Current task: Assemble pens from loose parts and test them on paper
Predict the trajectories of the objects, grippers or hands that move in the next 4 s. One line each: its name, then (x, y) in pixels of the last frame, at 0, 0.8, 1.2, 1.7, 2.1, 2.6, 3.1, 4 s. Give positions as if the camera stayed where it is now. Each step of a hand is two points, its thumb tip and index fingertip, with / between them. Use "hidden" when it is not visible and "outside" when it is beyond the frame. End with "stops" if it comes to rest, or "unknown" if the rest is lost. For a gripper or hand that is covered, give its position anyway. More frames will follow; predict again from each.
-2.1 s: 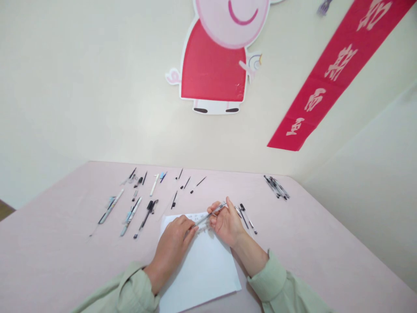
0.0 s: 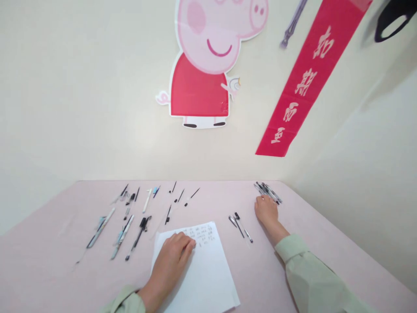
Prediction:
thin black ink refill: (194, 193) (194, 193) (195, 193) (198, 194) (200, 197) (190, 196) (160, 218) (159, 217)
left hand: (194, 241)/(193, 254) (192, 242)/(193, 252) (192, 242)/(193, 253) (192, 242)/(194, 253) (192, 242)/(193, 253) (183, 232)/(189, 237) (174, 220)/(178, 220) (172, 220)/(171, 234)
right hand: (257, 202)/(256, 200) (195, 202)/(188, 197) (197, 204)/(191, 196) (199, 202)/(195, 200) (207, 203)/(204, 202) (198, 205)/(194, 204) (170, 227)/(177, 227) (171, 220)/(180, 233)

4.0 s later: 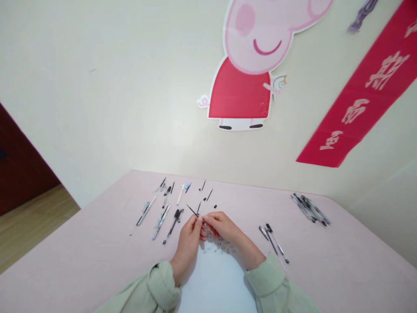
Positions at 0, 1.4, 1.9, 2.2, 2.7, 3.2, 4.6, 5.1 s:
thin black ink refill: (194, 211) (197, 212) (197, 211) (198, 212) (203, 217) (206, 215) (207, 222) (209, 225)
left hand: (203, 216)/(202, 229) (207, 218)/(206, 230) (207, 219)/(207, 229) (207, 219)/(208, 229) (215, 223)/(219, 231) (209, 220)/(213, 220) (206, 220)/(210, 214) (213, 226)/(215, 221)
right hand: (203, 216)/(210, 230) (209, 208)/(210, 217) (219, 198)/(217, 197) (234, 196)/(230, 194) (219, 228)/(220, 228) (220, 232)/(220, 239) (222, 235)/(222, 244) (227, 233)/(222, 229)

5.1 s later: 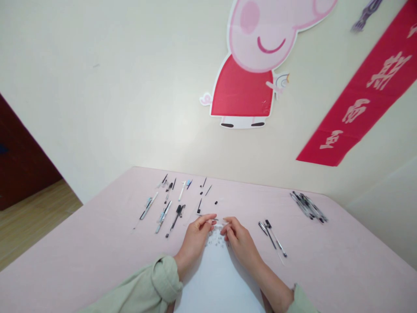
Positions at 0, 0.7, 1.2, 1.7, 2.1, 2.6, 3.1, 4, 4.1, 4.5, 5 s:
thin black ink refill: (211, 219) (213, 218) (212, 220) (213, 223) (209, 218) (204, 216) (202, 215) (200, 215) (201, 214) stops
clear pen barrel: (221, 223) (221, 219) (219, 220) (215, 223) (211, 218) (205, 216) stops
small black pen tip: (216, 203) (216, 203) (216, 203) (216, 203) (216, 203) (216, 203) (220, 210) (224, 220) stops
left hand: (214, 220)/(216, 216) (210, 218)/(214, 215) (210, 219)/(215, 216) (212, 220)/(215, 218) (217, 219)/(221, 223) (214, 217)/(218, 220) (213, 216)/(216, 219) stops
right hand: (228, 228)/(222, 224) (230, 220)/(228, 224) (230, 219)/(226, 219) (230, 222)/(228, 221) (229, 223)/(227, 223) (224, 207)/(220, 206) (224, 209)/(221, 210) (222, 222)/(224, 221) (222, 222)/(224, 221) (224, 221)/(224, 219) (224, 222)/(225, 222)

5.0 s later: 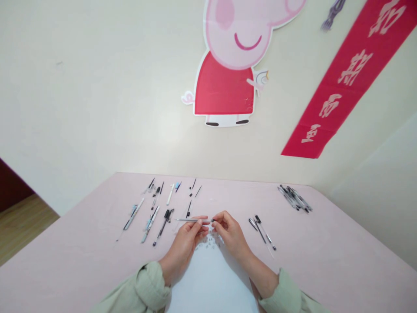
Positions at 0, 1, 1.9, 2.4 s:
right hand: (214, 223)/(215, 223) (215, 219)/(216, 231) stops

